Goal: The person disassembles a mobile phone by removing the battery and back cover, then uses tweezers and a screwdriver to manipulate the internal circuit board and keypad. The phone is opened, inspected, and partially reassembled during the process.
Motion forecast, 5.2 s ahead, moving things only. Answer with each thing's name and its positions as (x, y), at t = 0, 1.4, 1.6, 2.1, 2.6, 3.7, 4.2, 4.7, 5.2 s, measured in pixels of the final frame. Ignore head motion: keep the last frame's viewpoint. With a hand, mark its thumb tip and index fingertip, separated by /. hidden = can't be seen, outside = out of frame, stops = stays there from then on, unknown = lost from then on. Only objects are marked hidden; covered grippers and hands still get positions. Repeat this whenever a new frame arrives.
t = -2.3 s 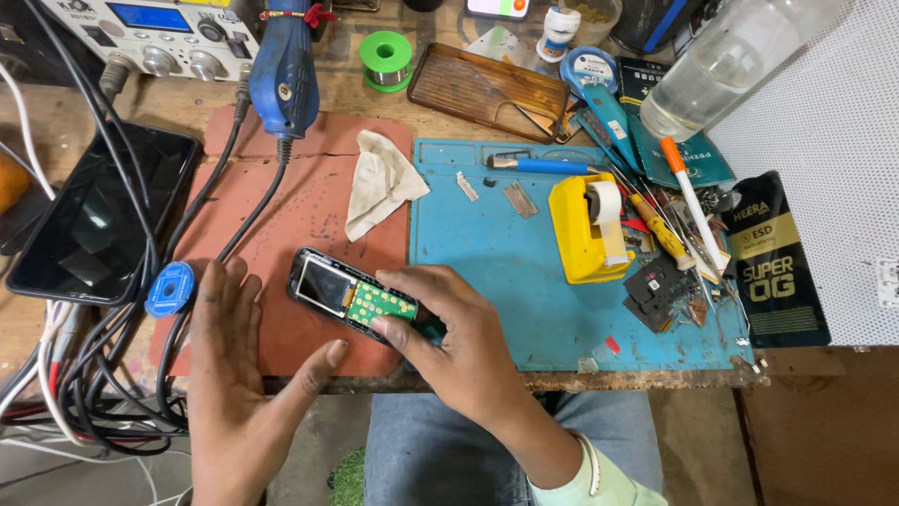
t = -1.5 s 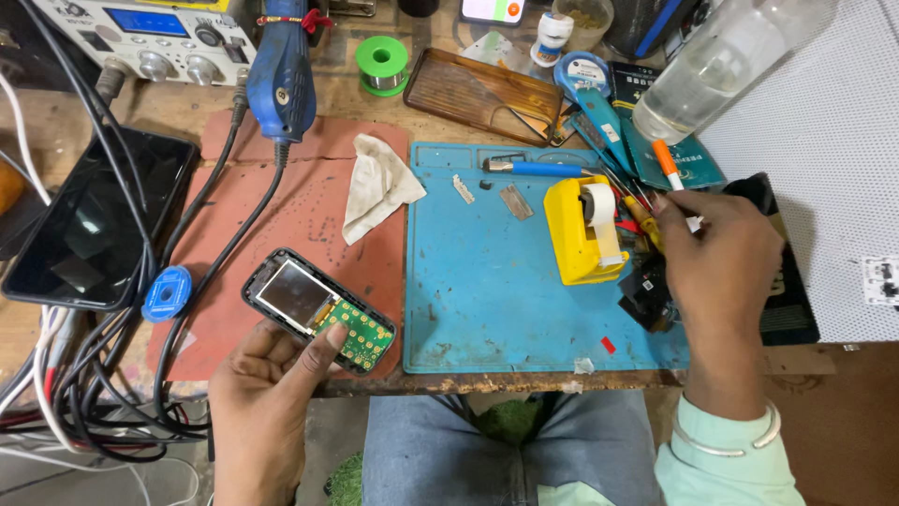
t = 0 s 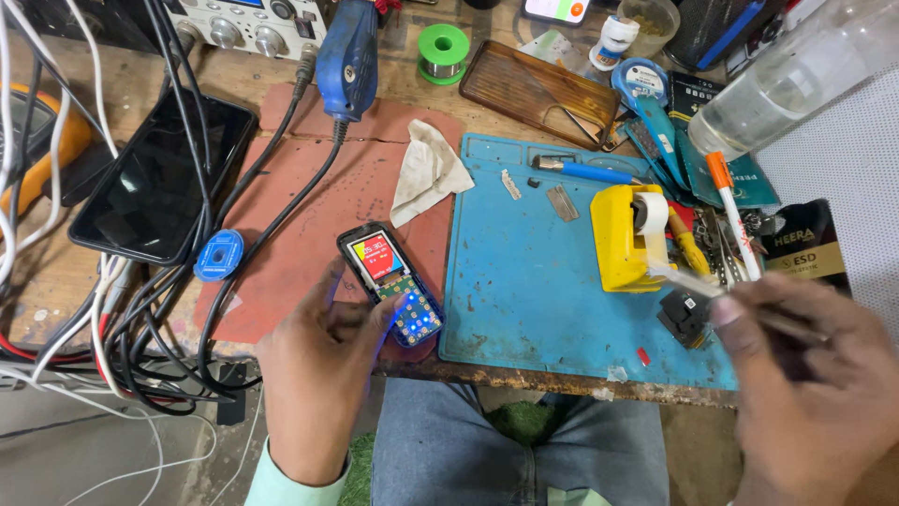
opened keypad phone with green circuit board: (391, 285) (351, 281) (351, 281) (349, 282) (344, 282) stops
curved metal tweezers: (737, 304) (401, 336) (404, 337) (429, 354) (435, 377) (440, 356) (422, 353) (424, 362) (424, 362)
left hand: (391, 312)/(344, 261) (387, 350)/(267, 238) (387, 351)/(269, 238) (389, 347)/(263, 241) (386, 356)/(264, 241) (385, 355)/(265, 245) (384, 355)/(262, 243) stops
right hand: (725, 308)/(768, 283) (391, 346)/(391, 319) (391, 348)/(390, 320) (414, 355)/(414, 334) (418, 375)/(419, 357) (424, 355)/(430, 333) (406, 355)/(411, 331) (405, 363)/(413, 340) (406, 366)/(416, 342)

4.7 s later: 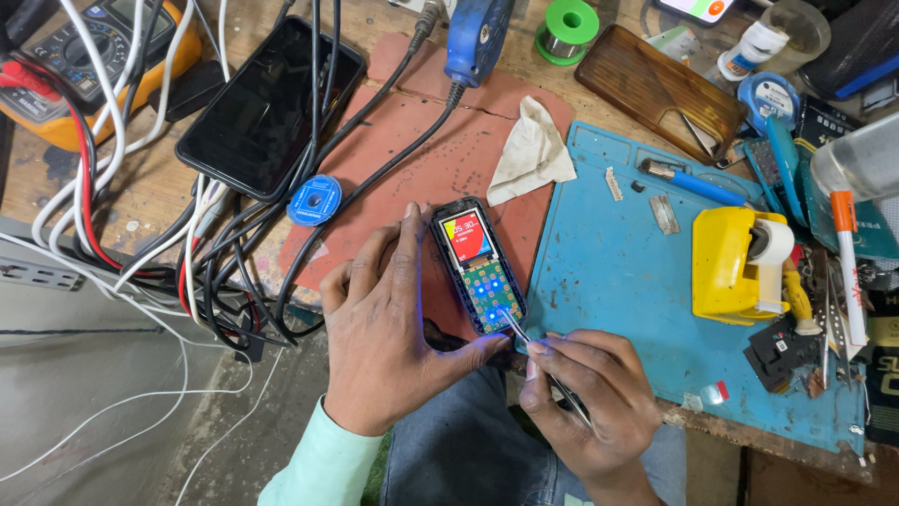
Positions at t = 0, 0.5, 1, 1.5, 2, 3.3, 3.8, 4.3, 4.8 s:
opened keypad phone with green circuit board: (478, 268) (479, 269) (477, 270) (476, 268) (473, 269) (463, 256) (463, 260) (460, 262) (467, 272)
curved metal tweezers: (548, 368) (548, 369) (533, 365) (526, 362) (548, 367) (524, 342) (537, 338) (539, 346) (545, 358)
left hand: (501, 349)/(406, 208) (504, 349)/(406, 210) (501, 350)/(406, 210) (497, 350)/(406, 207) (498, 349)/(404, 209) (466, 336)/(400, 201) (464, 340)/(399, 205) (463, 344)/(398, 205) (467, 354)/(401, 215)
right hand: (522, 365)/(542, 343) (523, 368)/(544, 346) (507, 367)/(526, 342) (501, 369)/(520, 345) (517, 362)/(545, 337) (498, 344)/(513, 319) (511, 336)/(530, 313) (513, 340)/(533, 314) (517, 355)/(539, 329)

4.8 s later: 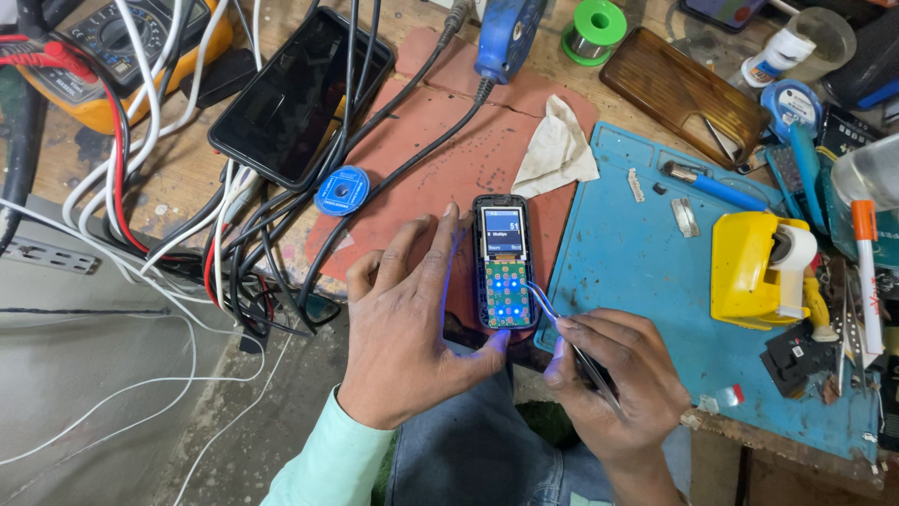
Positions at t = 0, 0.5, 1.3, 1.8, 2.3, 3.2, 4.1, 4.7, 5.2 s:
curved metal tweezers: (576, 350) (572, 347) (551, 337) (542, 333) (555, 337) (548, 339) (562, 350) stops
right hand: (547, 346)/(572, 321) (544, 343)/(566, 321) (521, 337)/(538, 311) (513, 335)/(526, 304) (524, 338)/(544, 312) (519, 333)/(531, 310) (528, 345)/(547, 322) stops

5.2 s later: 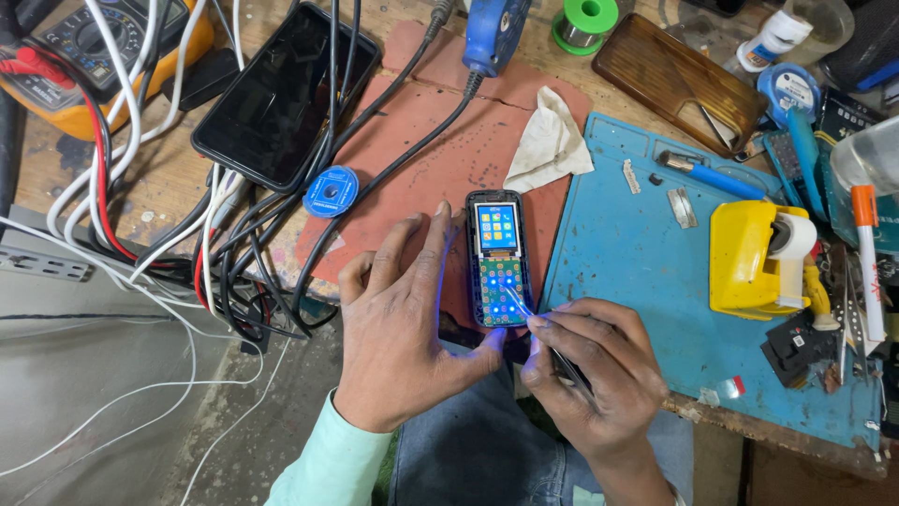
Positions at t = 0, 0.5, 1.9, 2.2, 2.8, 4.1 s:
left hand: (498, 340)/(437, 205) (491, 340)/(429, 203) (517, 338)/(517, 296) (514, 336)/(514, 300) (509, 342)/(505, 312) (511, 338)/(506, 299)
right hand: (521, 347)/(537, 324) (523, 344)/(538, 319) (531, 331)/(540, 309) (530, 332)/(534, 316) (520, 343)/(527, 325) (524, 342)/(531, 318)

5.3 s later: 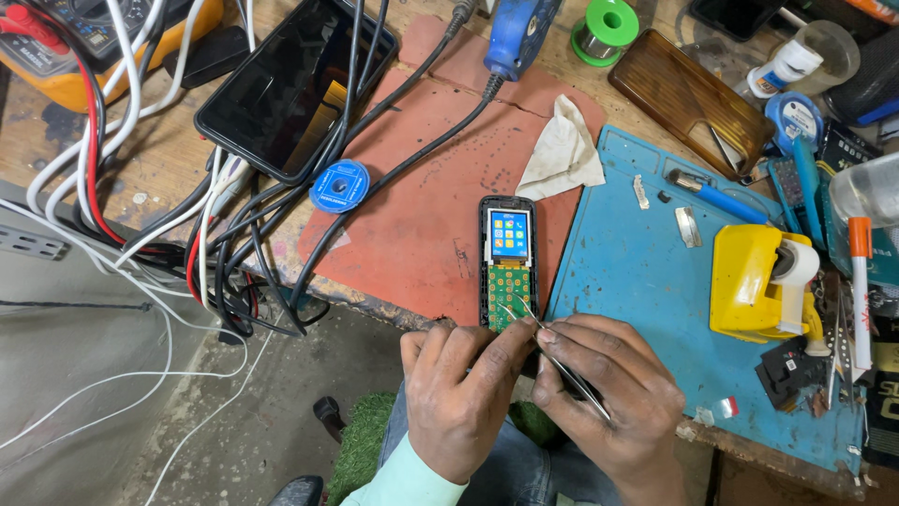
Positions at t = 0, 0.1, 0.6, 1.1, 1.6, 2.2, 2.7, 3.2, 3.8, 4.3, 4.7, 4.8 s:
curved metal tweezers: (559, 364) (558, 364) (552, 368) (553, 367) (570, 355) (570, 352) (617, 349) (594, 360) (564, 370) (546, 351) (538, 384) (539, 384)
left hand: (520, 355)/(527, 316) (518, 358)/(527, 316) (515, 363)/(520, 318) (513, 363)/(519, 316) (516, 343)/(481, 322) (531, 347)/(536, 316) (560, 356)/(561, 336) (555, 343)/(546, 316) (517, 339)/(513, 325) (506, 341)/(514, 315) (505, 333)/(495, 320) (505, 334)/(495, 321)
right hand: (537, 364)/(550, 333) (535, 364)/(549, 333) (530, 366)/(542, 340) (529, 365)/(545, 339) (540, 362)/(555, 328) (560, 353)/(562, 318) (595, 343)/(606, 321) (569, 345)/(600, 332) (544, 357)/(554, 333) (536, 341)/(545, 321) (524, 364)/(534, 326) (525, 370)/(535, 327)

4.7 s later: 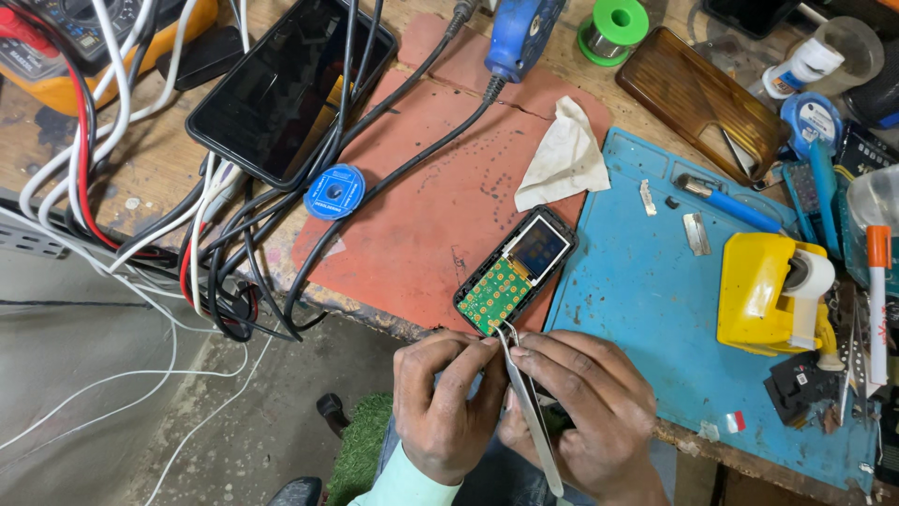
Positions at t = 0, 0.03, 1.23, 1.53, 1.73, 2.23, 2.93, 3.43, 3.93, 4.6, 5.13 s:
opened keypad phone with green circuit board: (514, 271) (514, 271) (514, 271) (514, 271) (514, 271) (514, 271) (514, 271) (514, 271) (508, 272) (506, 272) (496, 267)
curved metal tweezers: (530, 408) (530, 409) (568, 387) (575, 381) (560, 380) (533, 358) (539, 368) (532, 373) (519, 375) (520, 377) (525, 368)
left hand: (498, 351)/(486, 340) (498, 351)/(486, 341) (503, 354)/(490, 351) (506, 358)/(453, 326) (501, 345)/(473, 315) (499, 359)/(507, 331) (497, 355)/(502, 324) (489, 365)/(493, 327) (478, 365)/(484, 325) (481, 369)/(484, 327) (494, 374)/(495, 339)
right hand: (515, 386)/(526, 347) (516, 393)/(527, 348) (550, 379)/(564, 354) (556, 372)/(576, 346) (537, 375)/(560, 350) (524, 381)/(537, 360) (525, 362)/(540, 348) (515, 367)/(530, 351) (504, 372)/(516, 357) (510, 378)/(518, 357) (521, 371)/(532, 358)

